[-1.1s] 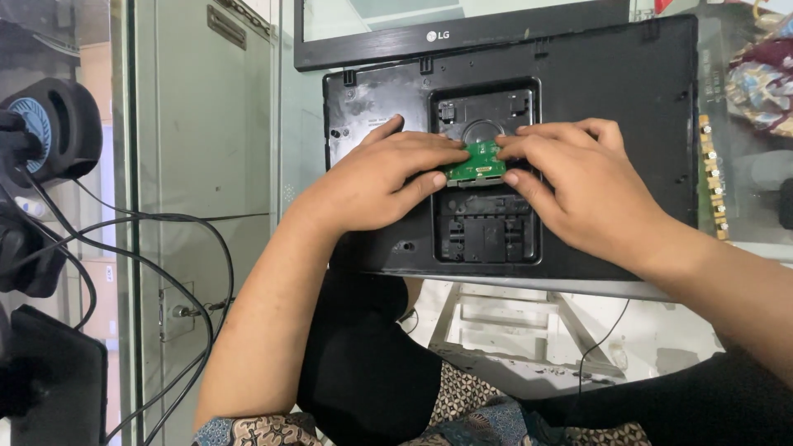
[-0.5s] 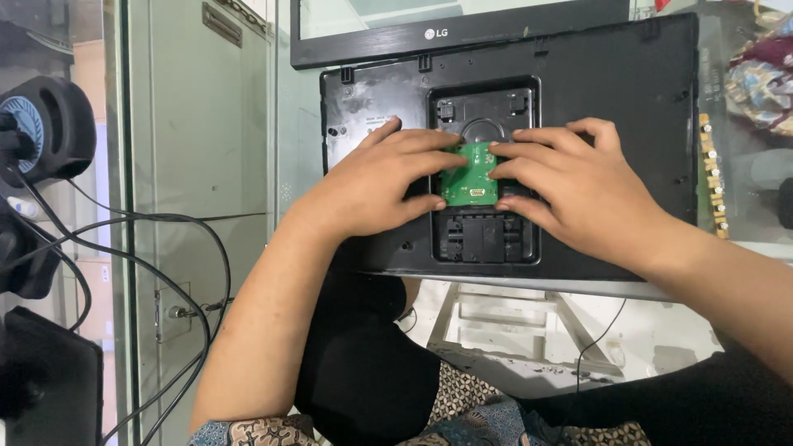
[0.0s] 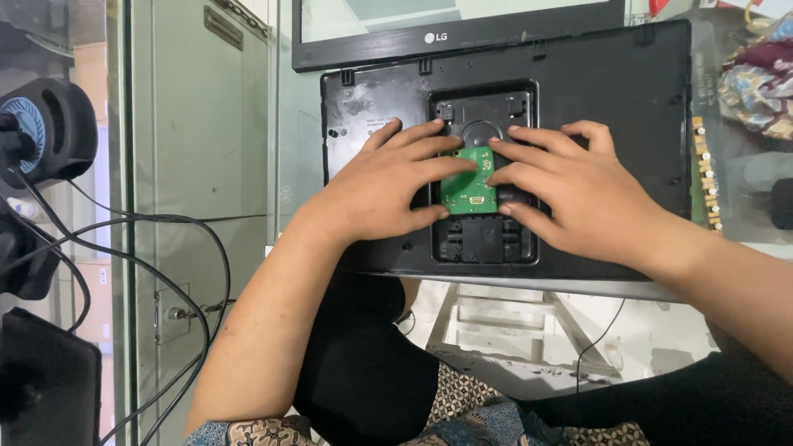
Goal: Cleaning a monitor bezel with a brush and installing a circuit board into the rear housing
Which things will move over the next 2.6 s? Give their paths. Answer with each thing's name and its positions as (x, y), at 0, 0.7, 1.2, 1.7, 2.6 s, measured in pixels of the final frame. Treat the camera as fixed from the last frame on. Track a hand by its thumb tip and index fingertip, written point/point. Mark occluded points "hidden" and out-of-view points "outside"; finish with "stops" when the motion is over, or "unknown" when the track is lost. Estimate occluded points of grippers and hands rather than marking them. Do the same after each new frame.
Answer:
left hand: (444, 215)/(474, 166) (443, 220)/(470, 174) (413, 182)/(441, 179) (416, 207)/(457, 201) (427, 206)/(454, 200)
right hand: (505, 208)/(494, 181) (500, 212)/(491, 152) (499, 213)/(487, 157) (499, 213)/(490, 156) (491, 221)/(493, 198)

